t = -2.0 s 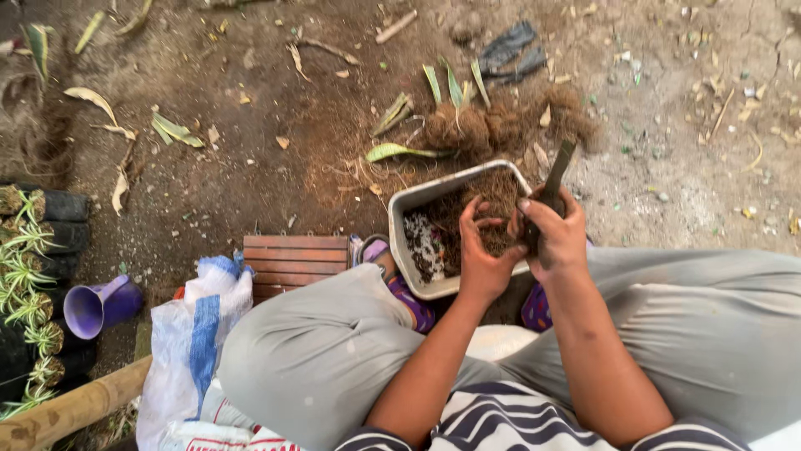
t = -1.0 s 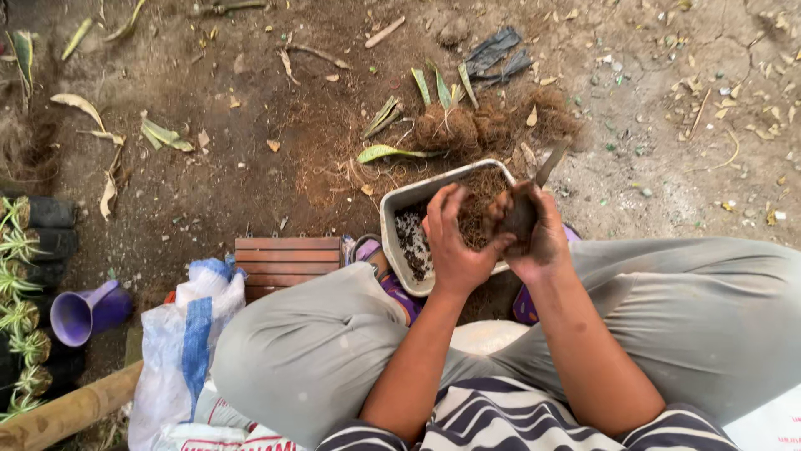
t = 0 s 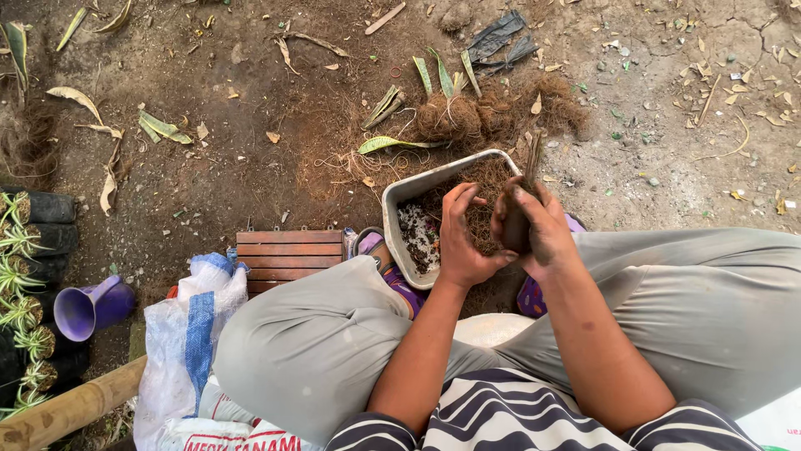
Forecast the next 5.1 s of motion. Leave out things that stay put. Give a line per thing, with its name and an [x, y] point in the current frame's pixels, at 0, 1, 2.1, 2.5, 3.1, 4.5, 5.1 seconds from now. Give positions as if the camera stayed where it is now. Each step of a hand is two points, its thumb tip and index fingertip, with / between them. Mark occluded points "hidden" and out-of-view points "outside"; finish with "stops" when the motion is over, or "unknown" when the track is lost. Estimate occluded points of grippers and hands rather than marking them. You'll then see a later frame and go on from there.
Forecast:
plant cutting with soil ball: [518, 215] [506, 197] [474, 232] [515, 267] [534, 278] [518, 239] [491, 212]
left hand: [523, 254]/[474, 185] [495, 221]/[465, 189] [455, 220]/[478, 200] [503, 249]/[519, 245] [533, 273]/[557, 249] [522, 244]/[525, 205] [500, 197]/[505, 170]
right hand: [521, 191]/[511, 183] [516, 183]/[505, 184] [543, 222]/[540, 185] [629, 222]/[568, 179] [615, 216]/[536, 180] [544, 205]/[503, 218] [513, 208]/[504, 195]

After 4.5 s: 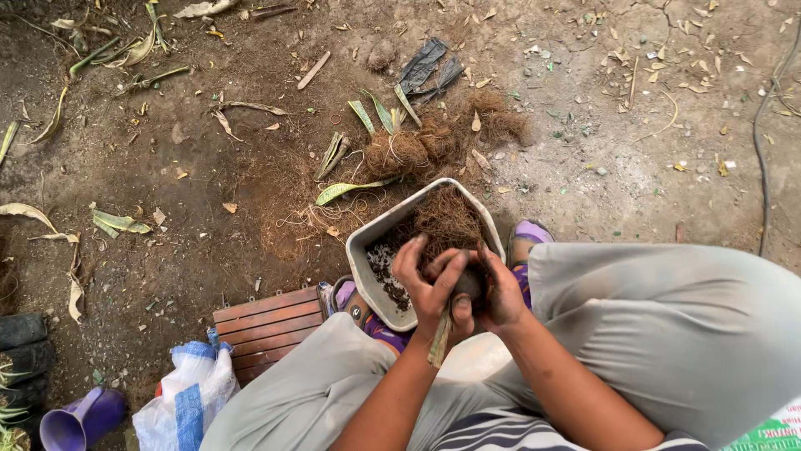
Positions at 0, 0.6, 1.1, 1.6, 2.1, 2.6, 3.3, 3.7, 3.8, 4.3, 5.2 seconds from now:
plant cutting with soil ball: [466, 288] [441, 258] [460, 287] [443, 264] [456, 292] [419, 268] [428, 273] [421, 265] [429, 255] [413, 255] [416, 245]
left hand: [466, 299]/[462, 257] [442, 247]/[442, 218] [477, 280]/[477, 253] [442, 265]/[438, 225] [464, 286]/[470, 257] [393, 237]/[411, 243] [418, 241]/[418, 243] [413, 230]/[422, 241] [420, 233]/[426, 235] [403, 227]/[409, 232] [405, 235]/[409, 224]
right hand: [485, 246]/[450, 266] [463, 245]/[452, 235] [466, 247]/[455, 256] [457, 240]/[447, 236] [457, 257]/[444, 265] [434, 270]/[457, 230] [453, 262]/[481, 221] [445, 249]/[466, 217] [460, 236]/[473, 211] [428, 247]/[457, 211] [423, 259]/[454, 214]

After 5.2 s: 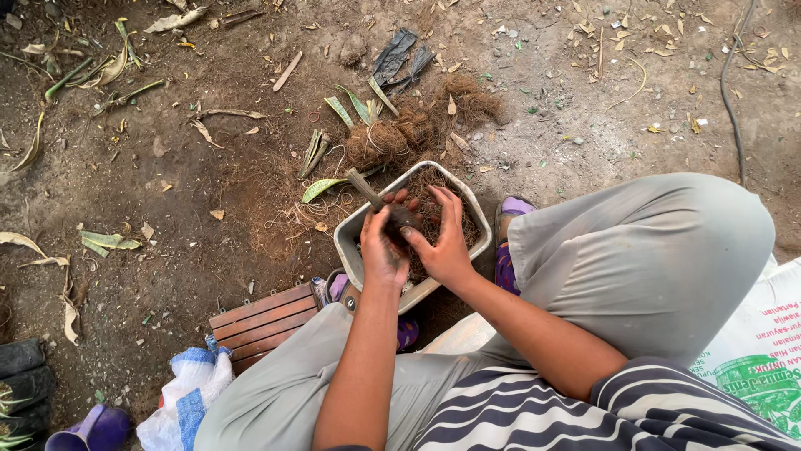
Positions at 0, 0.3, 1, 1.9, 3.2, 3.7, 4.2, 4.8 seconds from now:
left hand: [386, 212]/[389, 202] [386, 212]/[384, 212] [390, 211]/[384, 209] [383, 216]/[376, 208] [371, 208]/[384, 203] [377, 212]/[387, 196] [385, 213]/[379, 203] [381, 208]/[373, 191]
right hand: [405, 233]/[432, 187] [400, 239]/[426, 190] [403, 234]/[425, 190] [401, 246]/[429, 191] [406, 241]/[417, 206] [408, 241]/[402, 219] [408, 245]/[419, 202] [408, 234]/[424, 191]

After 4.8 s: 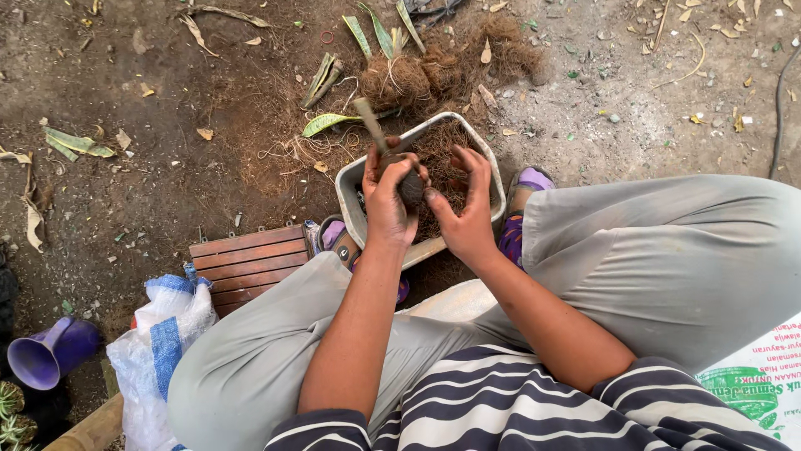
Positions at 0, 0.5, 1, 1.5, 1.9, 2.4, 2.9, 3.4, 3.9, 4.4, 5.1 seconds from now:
plant cutting with soil ball: [405, 183] [407, 181] [409, 190] [408, 189] [410, 182] [415, 191] [415, 190] [414, 198] [450, 177] [477, 222] [477, 221]
left hand: [406, 159]/[398, 137] [406, 150]/[398, 150] [407, 159]/[401, 154] [397, 159]/[397, 153] [402, 158]/[401, 151] [407, 166]/[402, 160] [406, 162]/[404, 158] [408, 171]/[409, 164] [442, 175]/[438, 144] [476, 218]/[494, 194] [488, 215]/[499, 182]
right hand: [430, 194]/[457, 148] [417, 201]/[449, 147] [425, 193]/[455, 150] [419, 210]/[451, 157] [429, 202]/[469, 148] [424, 211]/[463, 151] [426, 209]/[469, 143] [428, 213]/[462, 157] [482, 177]/[465, 153] [490, 180]/[467, 185] [511, 174]/[480, 201]

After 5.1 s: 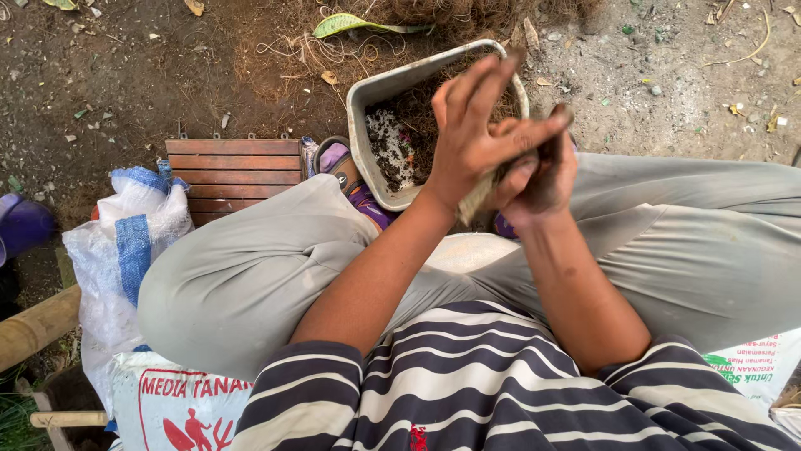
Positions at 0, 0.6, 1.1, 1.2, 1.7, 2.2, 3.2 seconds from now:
plant cutting with soil ball: [519, 165] [508, 138] [519, 170] [524, 158] [473, 116] [381, 92] [344, 92]
left hand: [543, 159]/[566, 121] [524, 140]/[530, 78] [542, 151]/[563, 122] [536, 135]/[552, 103] [464, 67]/[485, 80] [374, 71]/[370, 66] [355, 75]/[345, 78]
right hand: [565, 120]/[523, 144] [564, 109]/[540, 88] [554, 107]/[523, 129] [561, 109]/[526, 117] [475, 141]/[536, 83] [466, 113]/[466, 111] [408, 164]/[402, 154]

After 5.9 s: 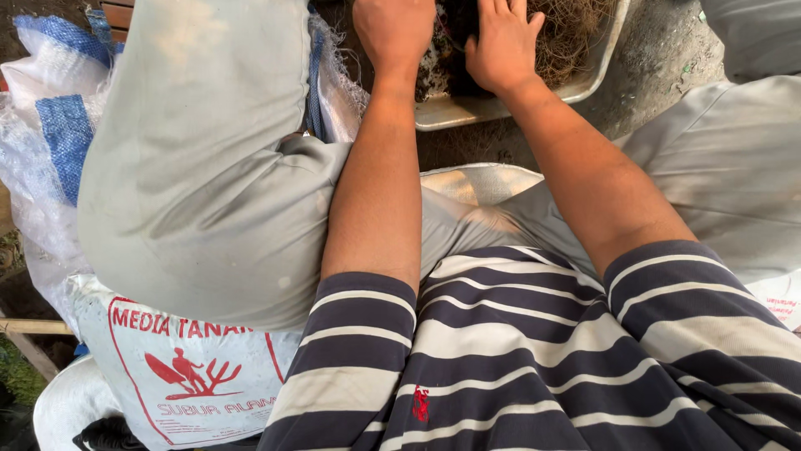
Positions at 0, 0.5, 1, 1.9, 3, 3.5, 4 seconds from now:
right hand: [473, 36]/outside [472, 54]/[453, 1] [461, 33]/[443, 12] [464, 45]/[461, 2] [475, 55]/[469, 18] [503, 24]/[489, 2] outside

